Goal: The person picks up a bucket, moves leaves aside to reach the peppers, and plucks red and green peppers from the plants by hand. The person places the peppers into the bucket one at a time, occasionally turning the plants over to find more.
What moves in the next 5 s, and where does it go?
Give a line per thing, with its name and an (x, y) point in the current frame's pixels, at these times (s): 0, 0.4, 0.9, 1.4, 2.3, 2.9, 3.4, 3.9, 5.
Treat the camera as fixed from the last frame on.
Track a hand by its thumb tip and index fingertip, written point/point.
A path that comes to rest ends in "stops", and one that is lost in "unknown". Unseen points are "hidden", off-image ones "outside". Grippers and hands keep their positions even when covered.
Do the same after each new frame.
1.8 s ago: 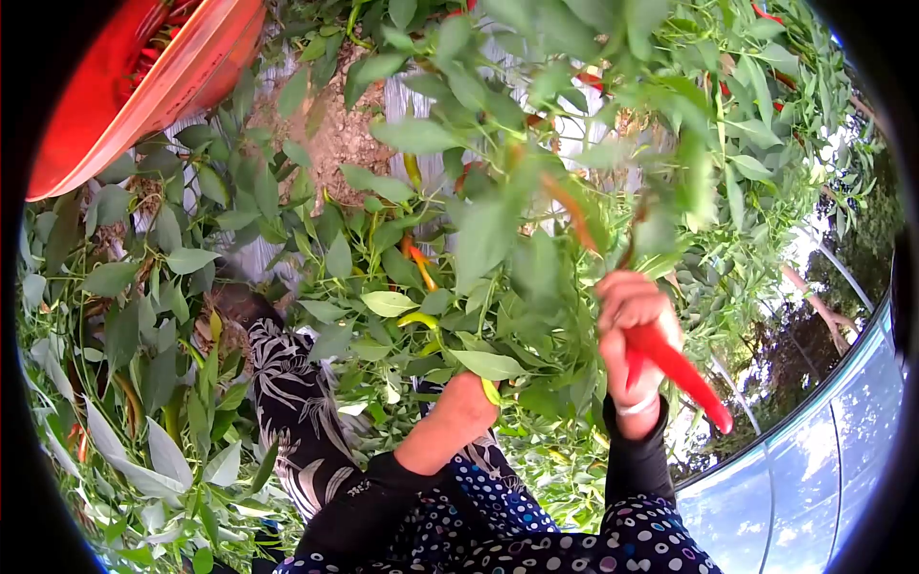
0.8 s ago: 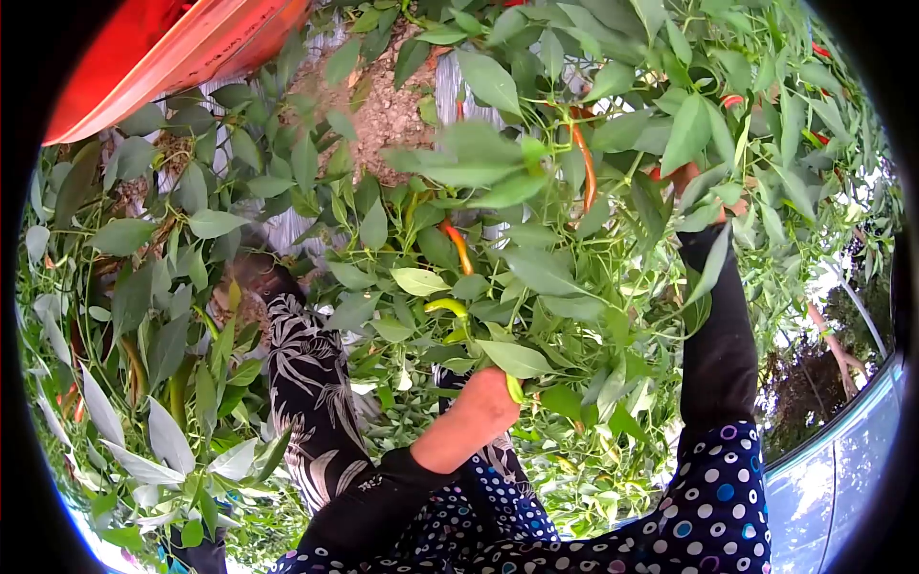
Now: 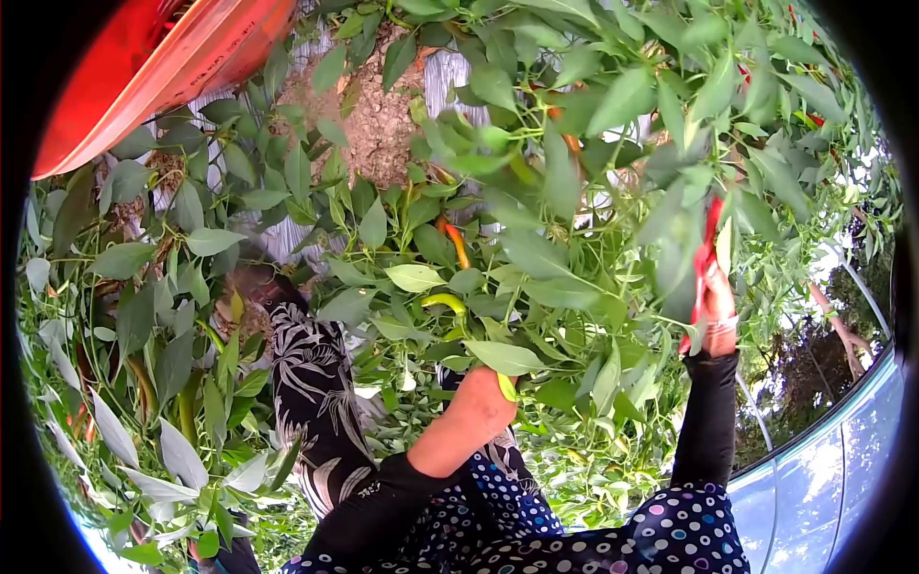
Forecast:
bunch of red chili peppers: (705, 265) (664, 175) (645, 144) (626, 118) (797, 255) outside hidden hidden hidden
leafy pepper plant: (510, 287) (493, 290) (479, 288) (478, 284) (474, 287) (489, 306) (495, 311) (497, 299) (502, 316)
left hand: (517, 398)/(518, 368) (512, 383)/(517, 361) (495, 371)/(497, 346) (494, 381)/(497, 343) (519, 384)/(530, 367) (523, 401)/(537, 381) (518, 416)/(532, 377) (511, 409)/(520, 375) (507, 399)/(505, 370)
right hand: (709, 266)/(693, 243) (690, 154)/(683, 149) (624, 88)/(619, 86) (643, 110)/(636, 103) (869, 217)/(765, 72) (418, 109)/(406, 92) (475, 209)/(478, 205) (482, 178)/(486, 163) (359, 257)/(376, 254)

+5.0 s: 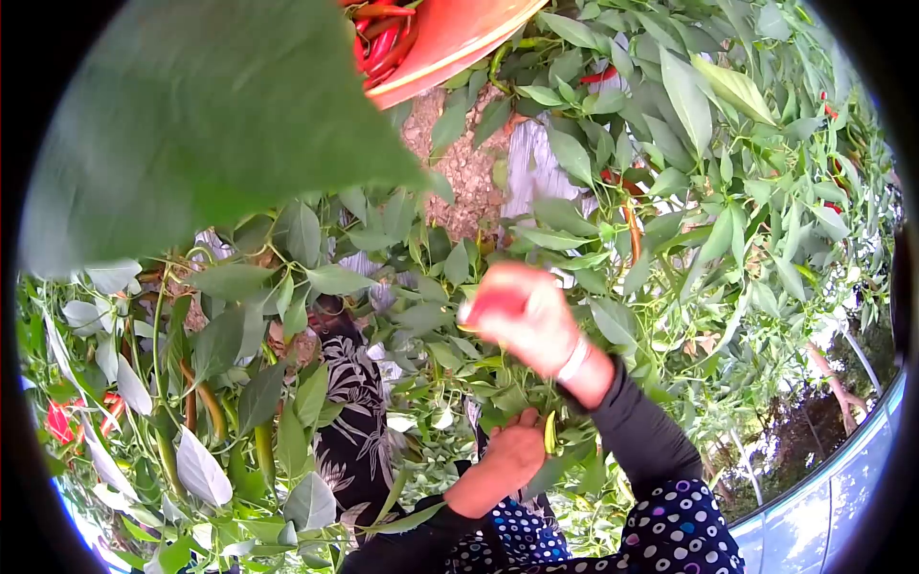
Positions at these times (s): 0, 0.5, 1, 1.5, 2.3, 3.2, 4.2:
orange plastic bucket: (424, 36) (424, 36) (424, 36) (424, 36) (424, 36) (424, 36) outside
leafy pepper plant: (538, 373) (516, 341) (502, 308) (473, 253) (473, 253) hidden hidden
left hand: (544, 450)/(544, 424) (545, 442)/(546, 416) (461, 425)/(461, 386) outside/(302, 557) outside outside/(487, 554) (318, 98)/(331, 82)

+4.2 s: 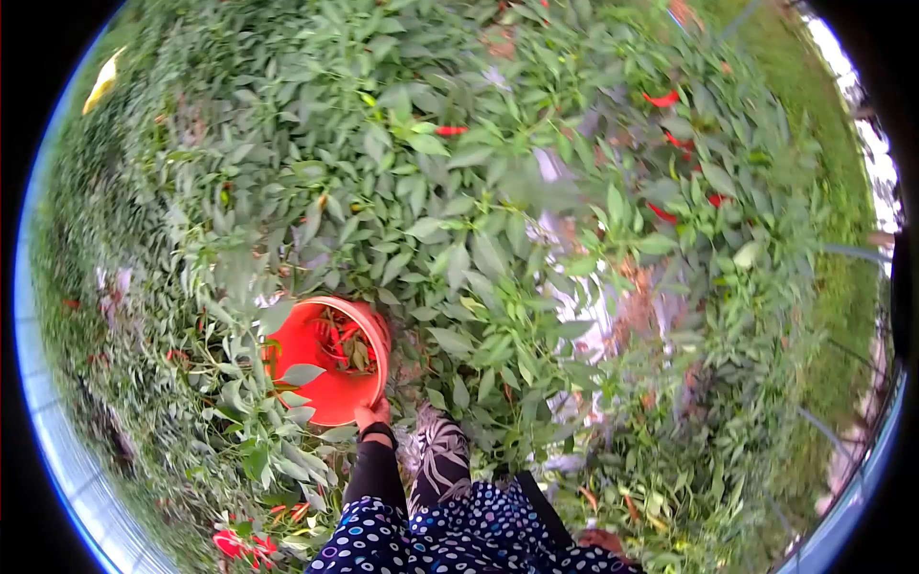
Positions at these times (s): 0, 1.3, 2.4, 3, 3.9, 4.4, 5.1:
orange plastic bucket: (329, 360) (566, 498) (539, 471) (530, 468) (493, 442) (494, 433) (512, 446)
orange pepper with leafy stem: (353, 379) (353, 379) (552, 470) (532, 472) (470, 420) (452, 416) (458, 408)
left hand: (362, 395)/(364, 387) (498, 571)/(487, 549) (475, 547)/(462, 526) (473, 548)/(461, 530) (448, 539)/(438, 515) (450, 530)/(441, 504) (470, 522)/(459, 497)
right hand: (590, 536)/(584, 532) (578, 503)/(572, 485) (616, 528)/(610, 524) (597, 554)/(586, 543) (566, 566)/(555, 546) (569, 556)/(555, 544) (545, 542)/(538, 531)

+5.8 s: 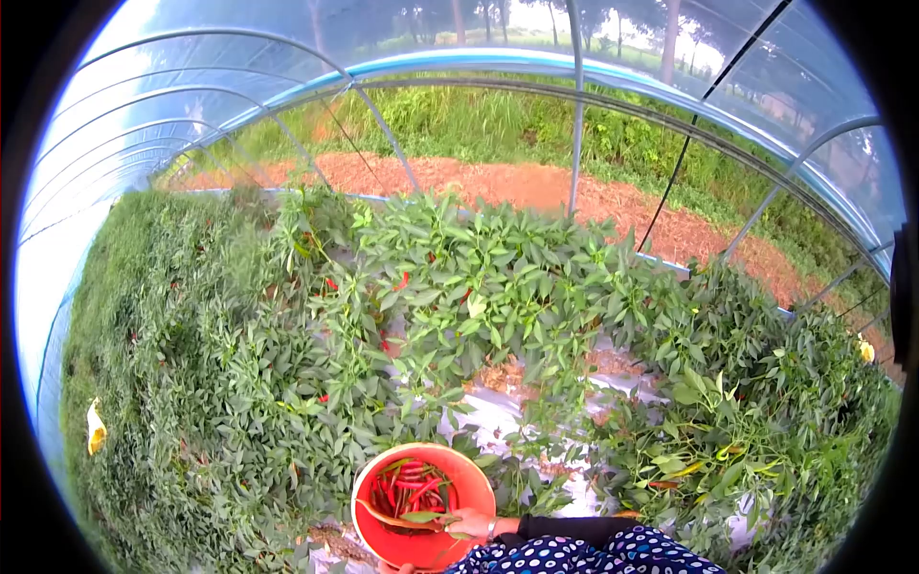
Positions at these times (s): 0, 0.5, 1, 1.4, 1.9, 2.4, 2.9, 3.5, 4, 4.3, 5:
orange plastic bucket: (424, 508) (424, 510) (431, 511) (430, 512) (428, 508) (431, 510) (432, 511) (437, 514) (438, 513) (443, 514) (429, 515)
orange pepper with leafy stem: (402, 519) (424, 523) (403, 525) (413, 546) (411, 518) (418, 515) (445, 501) (452, 533) (476, 504) (485, 514) (458, 508)
right hand: (445, 530)/(435, 525) (446, 540)/(438, 540) (455, 541)/(445, 541) (450, 537)/(441, 539) (458, 523)/(446, 514) (459, 510)/(450, 498) (461, 510)/(449, 500) (466, 538)/(462, 543) (506, 508)/(500, 504) (516, 517)/(518, 511) (513, 513)/(510, 509)

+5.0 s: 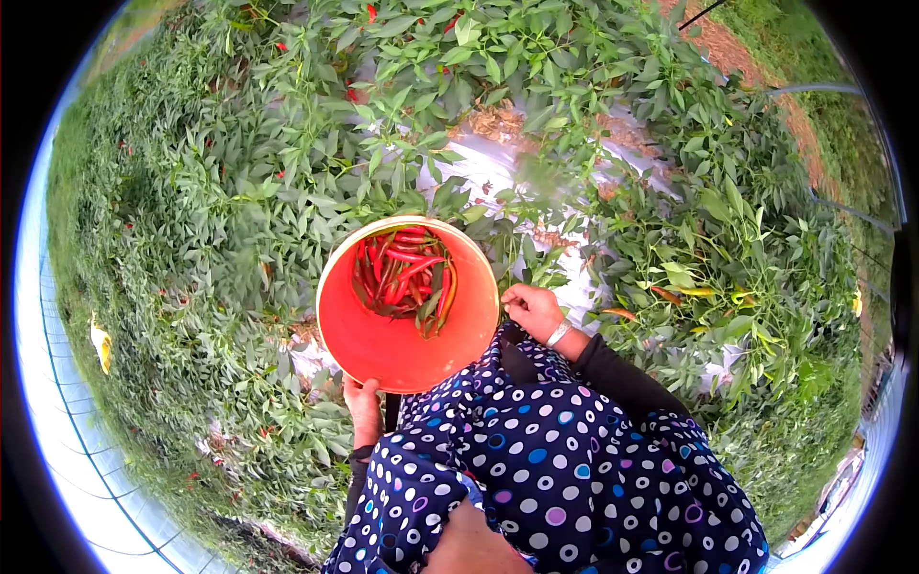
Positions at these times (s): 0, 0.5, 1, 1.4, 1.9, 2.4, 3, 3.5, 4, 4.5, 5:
orange plastic bucket: (408, 304) (300, 297) (284, 365) (267, 334) (246, 177) (263, 77) (305, 57) (358, 107) (347, 108) stops
leafy pepper plant: (481, 50) (481, 50) (481, 50) (481, 50) (481, 50) (481, 50) (481, 50) (481, 50) (461, 66) (438, 108) (438, 121)
left hand: (376, 379)/(367, 367) (309, 365)/(312, 359) (295, 406)/(302, 406) (272, 390)/(279, 387) (217, 250)/(232, 255) (223, 135)/(240, 135) (297, 81)/(297, 81) (356, 134)/(360, 136) outside (444, 12)/(430, 14) (430, 43)/(424, 39)
right hand: (510, 308)/(507, 301) (515, 282)/(513, 277) (590, 336)/(588, 329) (558, 299)/(556, 296) (547, 143)/(541, 143) (686, 153)/(681, 155) (598, 99)/(592, 106) outside (465, 7)/(467, 10) outside (465, 6)/(463, 10)

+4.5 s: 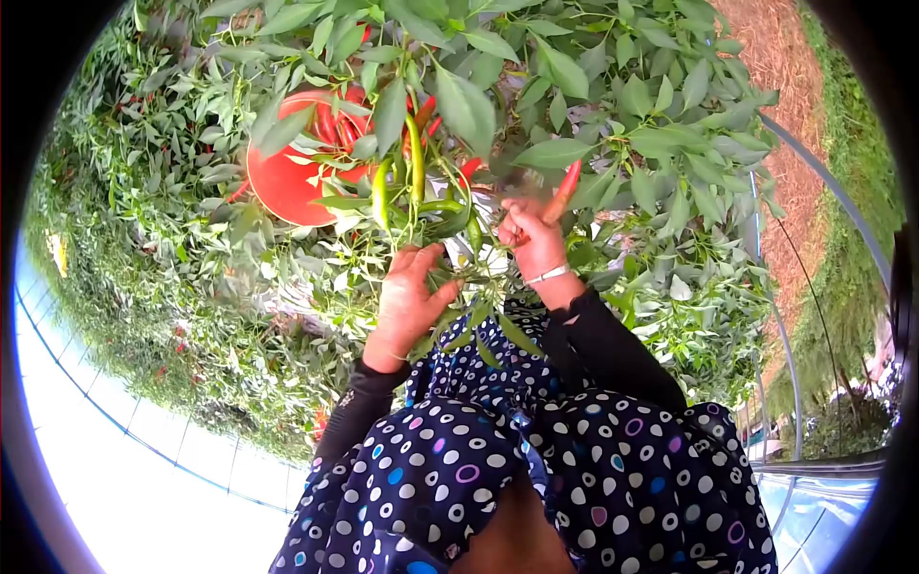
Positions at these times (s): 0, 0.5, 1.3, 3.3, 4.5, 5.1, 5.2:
bunch of red chili peppers: (563, 194) (554, 182) (545, 190) (534, 128) (305, 158) (280, 181) (280, 181)
leafy pepper plant: (428, 172) (423, 177) (434, 186) (436, 237) (518, 159) (510, 124) (511, 112)
left hand: (453, 282)/(437, 248) (421, 287)/(416, 261) (408, 276)/(412, 266) (381, 263)/(384, 254) (510, 238)/(514, 225) (420, 240)/(417, 230) (423, 218)/(423, 207)
right hand: (513, 211)/(507, 206) (505, 207)/(501, 200) (504, 200)/(504, 198) (497, 154)/(498, 146) (287, 218)/(285, 181) (496, 180)/(480, 180) (495, 174)/(475, 174)

